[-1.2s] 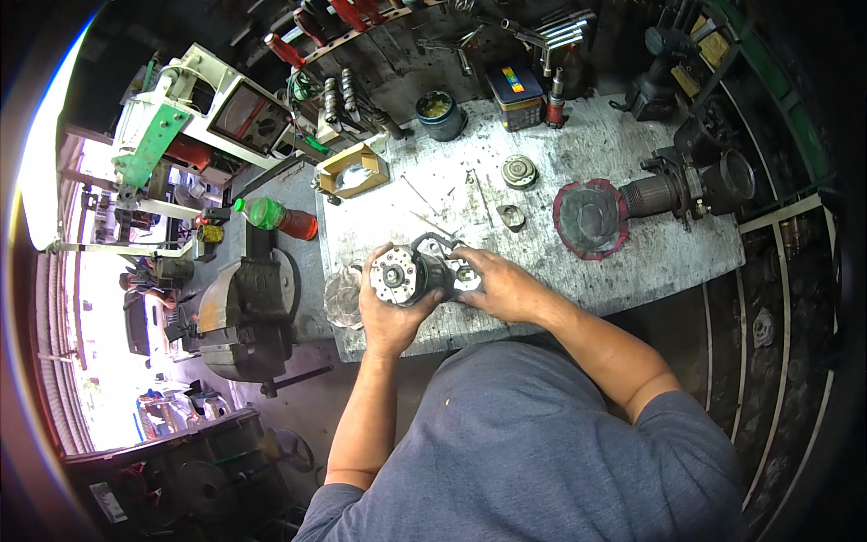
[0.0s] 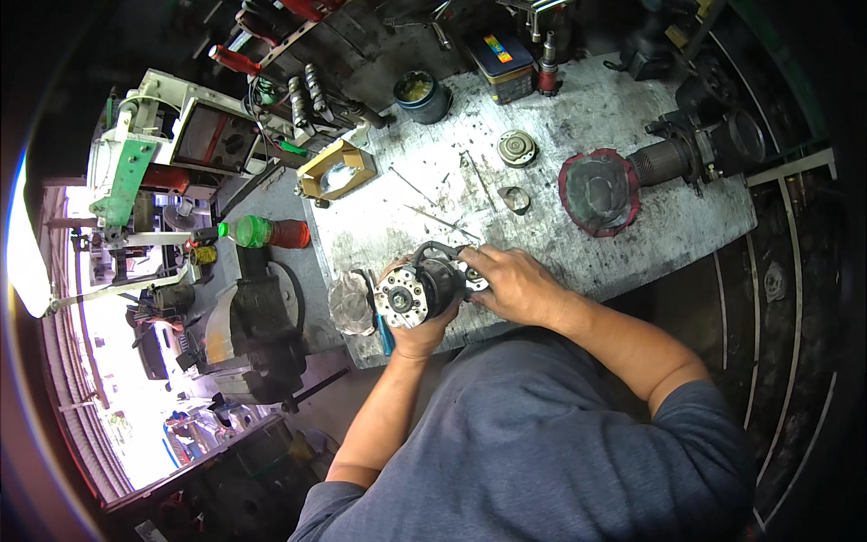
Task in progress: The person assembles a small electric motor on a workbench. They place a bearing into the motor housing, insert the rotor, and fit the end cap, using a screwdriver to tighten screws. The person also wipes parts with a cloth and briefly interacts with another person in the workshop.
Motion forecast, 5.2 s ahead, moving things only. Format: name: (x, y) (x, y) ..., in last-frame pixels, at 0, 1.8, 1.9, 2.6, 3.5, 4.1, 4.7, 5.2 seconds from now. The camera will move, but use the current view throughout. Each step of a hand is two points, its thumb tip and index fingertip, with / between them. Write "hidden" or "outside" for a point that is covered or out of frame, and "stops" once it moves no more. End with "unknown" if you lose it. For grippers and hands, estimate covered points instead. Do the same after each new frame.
round metal end cap: (516, 148) (516, 148) (516, 148) (516, 148) (516, 148) (516, 148) (525, 124) (514, 187)
left hand: (461, 300)/(420, 261) (454, 310)/(408, 257) (451, 312)/(410, 257) (464, 315)/(428, 255) (481, 287)/(436, 235) (427, 336)/(384, 303) (457, 321)/(396, 274) (440, 306)/(433, 247)
right hand: (473, 295)/(459, 250) (473, 294)/(457, 246) (471, 295)/(457, 246) (475, 292)/(460, 247) (473, 299)/(405, 276) (557, 158)/(552, 111) (506, 118)/(510, 106) (572, 175)/(492, 165)

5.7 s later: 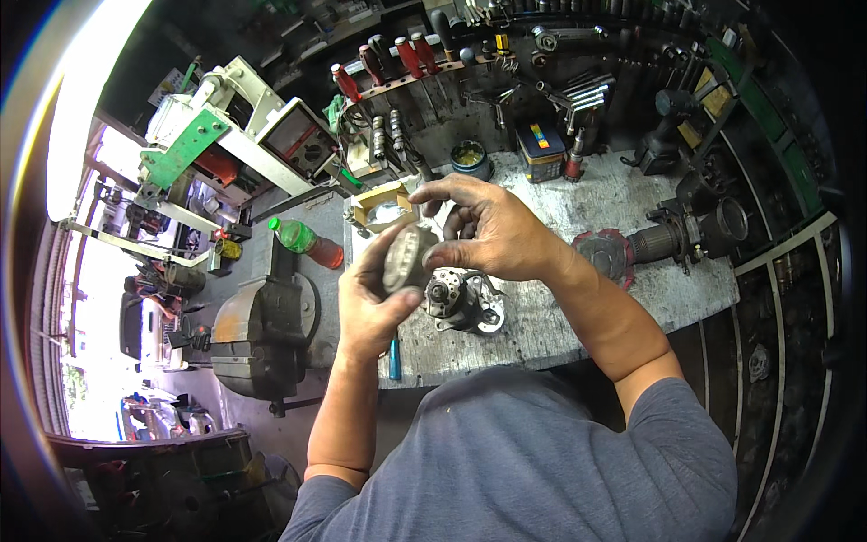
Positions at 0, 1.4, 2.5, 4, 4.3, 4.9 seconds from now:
starter motor body: (458, 298) (456, 304) (469, 309) (445, 307) stops
round metal end cap: (408, 259) (433, 295) (480, 297) (452, 290) stops
left hand: (422, 295)/(398, 225) (471, 324)/(403, 264) (487, 331)/(447, 273) (452, 331)/(424, 281) (458, 323)/(432, 276) (461, 324)/(429, 273)
right hand: (436, 273)/(415, 207) (468, 268)/(458, 248) (442, 177)/(429, 177) (427, 307)/(417, 290) (435, 313)/(429, 296) (446, 313)/(437, 300)

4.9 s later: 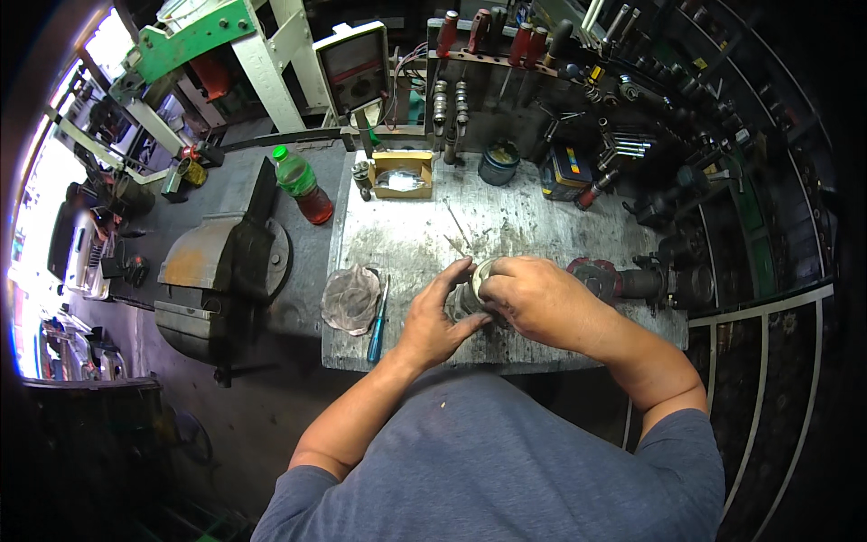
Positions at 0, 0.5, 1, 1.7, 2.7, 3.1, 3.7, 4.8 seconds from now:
starter motor body: (466, 301) (448, 312) (504, 297) (500, 306) stops
long through bolt: (458, 224) (458, 224) (482, 227) (548, 237) (534, 259) hidden hidden hidden
left hand: (487, 318)/(467, 259) (478, 327)/(460, 273) (480, 316)/(478, 294) (480, 311)/(478, 294) (482, 304)/(473, 292) (465, 303)/(469, 291) (473, 304)/(459, 289) (465, 303)/(463, 291)
right hand: (500, 306)/(491, 291) (472, 315)/(476, 296) (443, 221)/(441, 217) (530, 253)/(530, 237) (526, 264)/(523, 244) (506, 268)/(507, 257) (505, 271)/(507, 262) (497, 273)/(504, 266)

